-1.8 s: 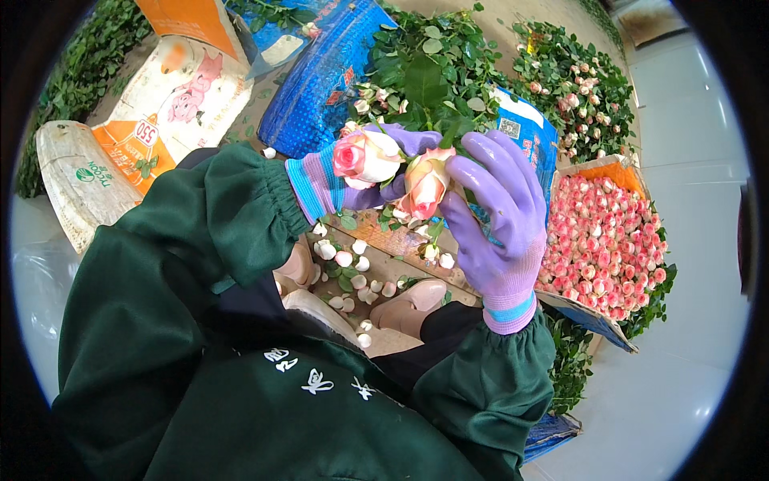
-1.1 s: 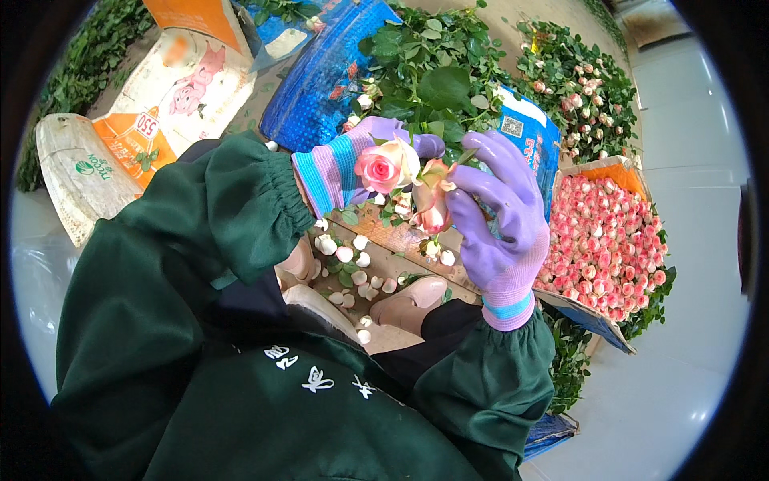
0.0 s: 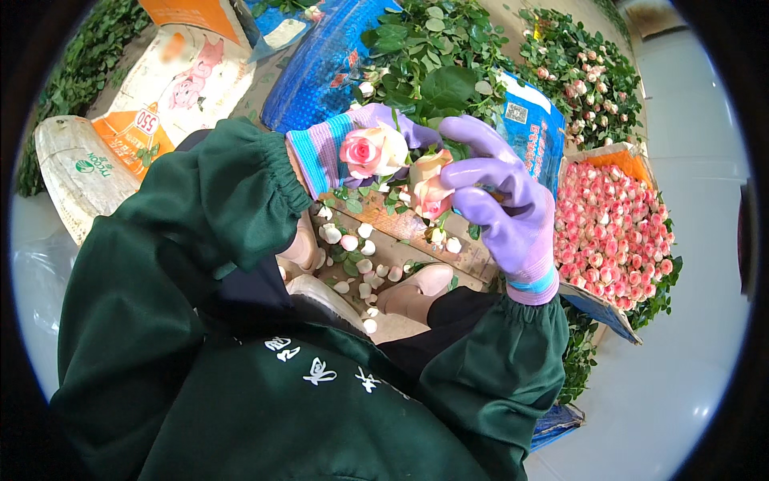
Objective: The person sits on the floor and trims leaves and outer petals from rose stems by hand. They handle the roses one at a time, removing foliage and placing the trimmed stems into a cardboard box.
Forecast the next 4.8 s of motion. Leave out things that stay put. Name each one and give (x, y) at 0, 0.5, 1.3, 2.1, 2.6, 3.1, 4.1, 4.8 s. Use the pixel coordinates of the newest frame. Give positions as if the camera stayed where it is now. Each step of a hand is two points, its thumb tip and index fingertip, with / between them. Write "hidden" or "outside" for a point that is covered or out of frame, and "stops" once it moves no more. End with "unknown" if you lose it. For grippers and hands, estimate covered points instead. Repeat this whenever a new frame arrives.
pink and white rose with leafy stem: (381, 147) (368, 134) (368, 137) (368, 133) (371, 137) (382, 128) (399, 117) (393, 127)
peach-pink rose with leafy stem: (433, 176) (429, 153) (437, 152) (432, 151) (431, 167) (435, 172) (455, 154) (438, 156)
white-pink outer rose petal: (447, 180) (485, 171) hidden hidden hidden hidden hidden hidden
left hand: (418, 161)/(444, 156) (420, 164)/(442, 152) (432, 155)/(458, 146) (415, 143)/(437, 138) (413, 183)/(440, 155) (406, 146)/(435, 136) (413, 107)/(434, 115) (418, 120)/(447, 125)
right hand: (460, 197)/(453, 179) (524, 178)/(508, 153) (477, 186)/(484, 173) (451, 193)/(473, 164) (467, 184)/(475, 161) (518, 201)/(513, 168) (499, 201)/(535, 175) (471, 202)/(480, 165)

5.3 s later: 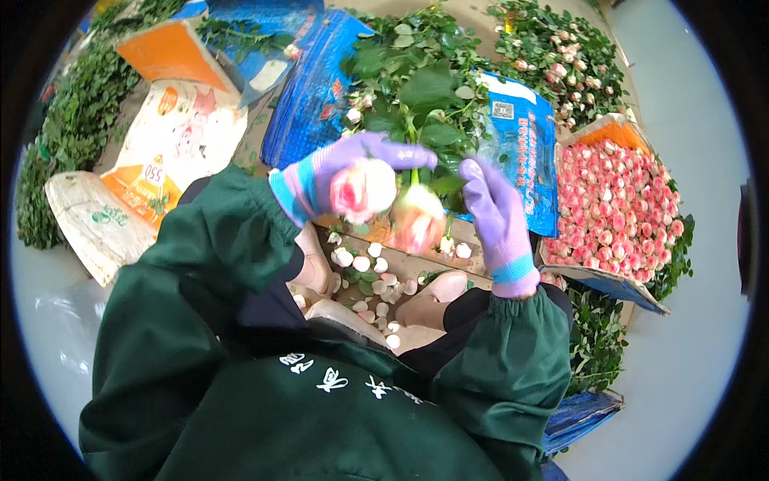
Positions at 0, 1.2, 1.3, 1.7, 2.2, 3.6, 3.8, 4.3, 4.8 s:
pink and white rose with leafy stem: (370, 180) (332, 147) (337, 157) (253, 130) (222, 77) (392, 195) (391, 191) (442, 195) (671, 332)
peach-pink rose with leafy stem: (416, 186) (448, 133) (440, 134) (384, 215) (339, 226) (422, 163) (421, 163) (474, 183) (673, 346)
left hand: (411, 173)/(427, 170) (368, 234)/(371, 238) (352, 228)/(353, 241) (267, 160)/(286, 153) (259, 78)/(273, 75) (397, 254)/(396, 258) (372, 279)/(372, 270) (361, 253)/(369, 243) (510, 173)/(504, 165)
right hand: (463, 170)/(468, 157) (430, 196)/(431, 190) (433, 199)/(435, 190) (441, 237)/(438, 226) (360, 257)/(371, 246) (412, 201)/(411, 189) (385, 233)/(380, 222) (429, 248)/(423, 214) (651, 325)/(663, 313)

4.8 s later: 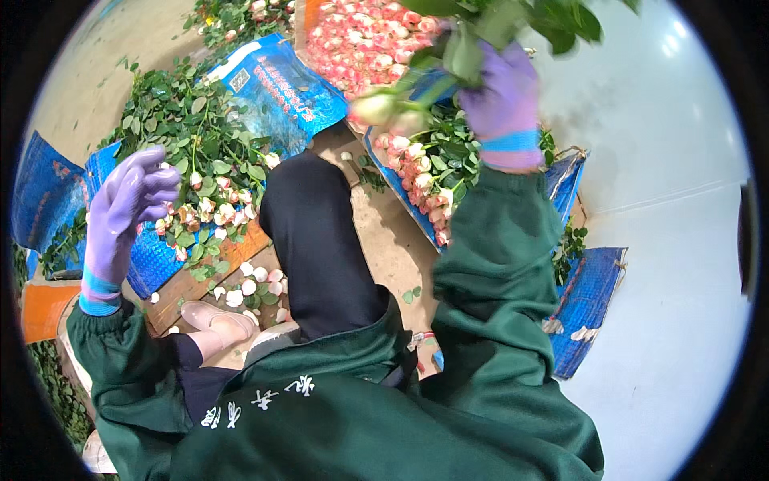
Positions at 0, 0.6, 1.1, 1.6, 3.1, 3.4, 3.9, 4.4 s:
pink and white rose with leafy stem: (481, 42) (466, 151) hidden hidden hidden hidden hidden hidden
peach-pink rose with leafy stem: (499, 48) (476, 159) hidden hidden hidden hidden hidden hidden
pale rose with long leafy stem: hidden hidden (202, 143) (179, 131) (49, 109) (135, 214) (119, 186) (97, 184)
pink rose with long leafy stem: hidden (255, 153) (255, 153) (247, 120) hidden (223, 51) (205, 98) (153, 122)
left hand: (137, 167)/(159, 154) (97, 206)/(111, 200) (205, 166)/(196, 168) (175, 159)/(176, 159) (76, 147)/(79, 147) (176, 283)/(185, 272) (139, 210)/(143, 203) (116, 206)/(139, 204)
right hand: (453, 65)/(456, 43) (496, 103)/(509, 96) (252, 165)/(256, 144) (264, 135)/(265, 123) outside (267, 73)/(269, 59) (220, 123)/(220, 117) (162, 145)/(149, 137)

